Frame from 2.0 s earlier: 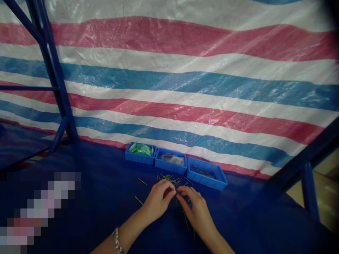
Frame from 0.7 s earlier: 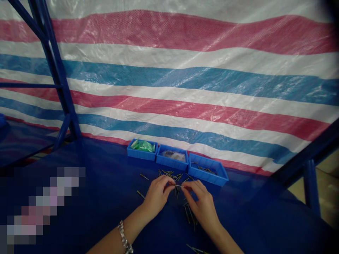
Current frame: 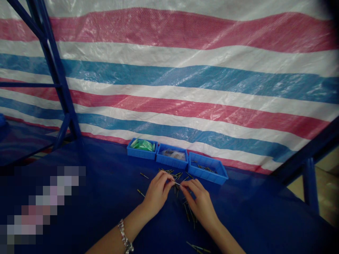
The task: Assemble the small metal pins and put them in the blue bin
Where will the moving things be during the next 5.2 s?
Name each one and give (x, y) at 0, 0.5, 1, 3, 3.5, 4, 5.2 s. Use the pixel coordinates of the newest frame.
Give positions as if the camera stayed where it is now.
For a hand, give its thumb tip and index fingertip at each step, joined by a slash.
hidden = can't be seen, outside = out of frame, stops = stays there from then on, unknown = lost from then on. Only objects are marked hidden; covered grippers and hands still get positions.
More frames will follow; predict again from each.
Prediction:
small metal pin: (177, 183) (178, 184) (213, 168) hidden hidden hidden hidden
left hand: (173, 182)/(174, 183) (173, 185)/(175, 185) (174, 187)/(176, 183) (170, 181)/(173, 181) (170, 182)/(173, 181) (167, 186)/(170, 180) (167, 181)/(170, 176)
right hand: (184, 188)/(180, 188) (186, 187)/(181, 187) (217, 170)/(218, 168) unknown

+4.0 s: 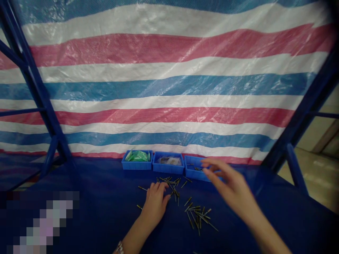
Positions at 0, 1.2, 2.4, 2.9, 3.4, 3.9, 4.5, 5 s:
small metal pin: hidden (172, 190) (175, 189) (174, 189) (174, 189) (174, 191) (174, 189) (206, 169)
left hand: (167, 196)/(169, 189) (166, 191)/(169, 185) (172, 191)/(174, 194) (170, 189)/(172, 189) (170, 189)/(171, 189) (171, 193)/(173, 193) (170, 189)/(172, 189) (165, 192)/(166, 187)

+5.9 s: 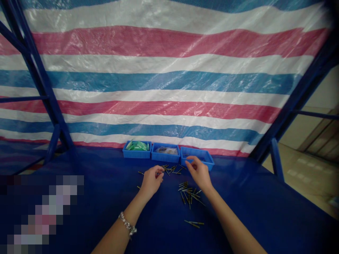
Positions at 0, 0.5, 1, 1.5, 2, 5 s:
left hand: (163, 174)/(164, 172) (165, 172)/(164, 172) (164, 172)/(164, 172) (163, 174)/(164, 174) (162, 175)/(164, 175) (175, 220)/(175, 222)
right hand: (187, 162)/(186, 160) (169, 175)/(166, 175) (170, 173)/(168, 174) (171, 172)/(168, 171) (169, 176)/(166, 173) (197, 162)/(197, 161)

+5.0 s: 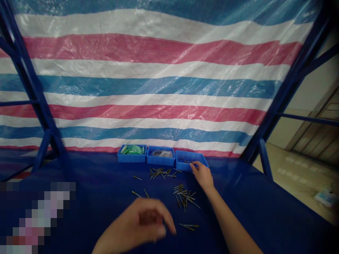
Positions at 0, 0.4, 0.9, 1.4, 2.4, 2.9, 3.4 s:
small metal pin: hidden hidden hidden (171, 176) (174, 171) (165, 175) (164, 175)
left hand: (169, 225)/(169, 227) (140, 163)/(140, 165) (140, 168)/(141, 169) (156, 180)/(159, 181) (158, 177)/(160, 179) (162, 177)/(162, 181) (160, 176)/(161, 178)
right hand: (192, 164)/(192, 164) (192, 165)/(193, 166) (184, 168)/(183, 165) (176, 177)/(173, 177) (177, 172)/(175, 171) (168, 177)/(166, 175) (167, 175)/(166, 175)

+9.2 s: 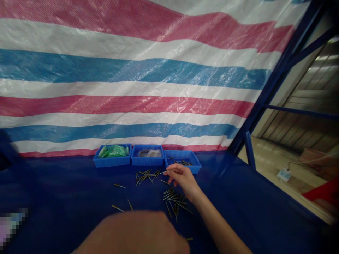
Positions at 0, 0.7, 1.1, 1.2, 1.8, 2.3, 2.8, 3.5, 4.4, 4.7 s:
small metal pin: (163, 173) (156, 181) stops
left hand: (168, 226)/(167, 227) (154, 184)/(154, 186) (152, 183)/(152, 185) (152, 183)/(152, 185) (151, 183)/(151, 185) stops
right hand: (167, 172)/(168, 171) (159, 179)/(158, 179) (158, 178)/(157, 183) (158, 179)/(158, 184) (158, 182)/(157, 182) stops

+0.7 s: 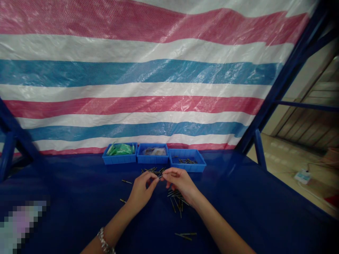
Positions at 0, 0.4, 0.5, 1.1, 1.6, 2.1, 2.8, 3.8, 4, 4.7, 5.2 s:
small metal pin: (160, 177) (160, 177) (160, 177) (160, 177) (160, 178) (160, 177) (160, 177) (160, 177) (160, 177) (167, 169) (184, 161)
right hand: (163, 175)/(162, 175) (163, 174)/(162, 179) (163, 175)/(163, 180) (162, 178)/(162, 178) (163, 179)/(163, 179) (163, 178)/(162, 178) (165, 179)/(162, 178) (164, 178)/(162, 179) (163, 177)/(162, 179) (170, 169)/(169, 169) (189, 162)/(187, 161)

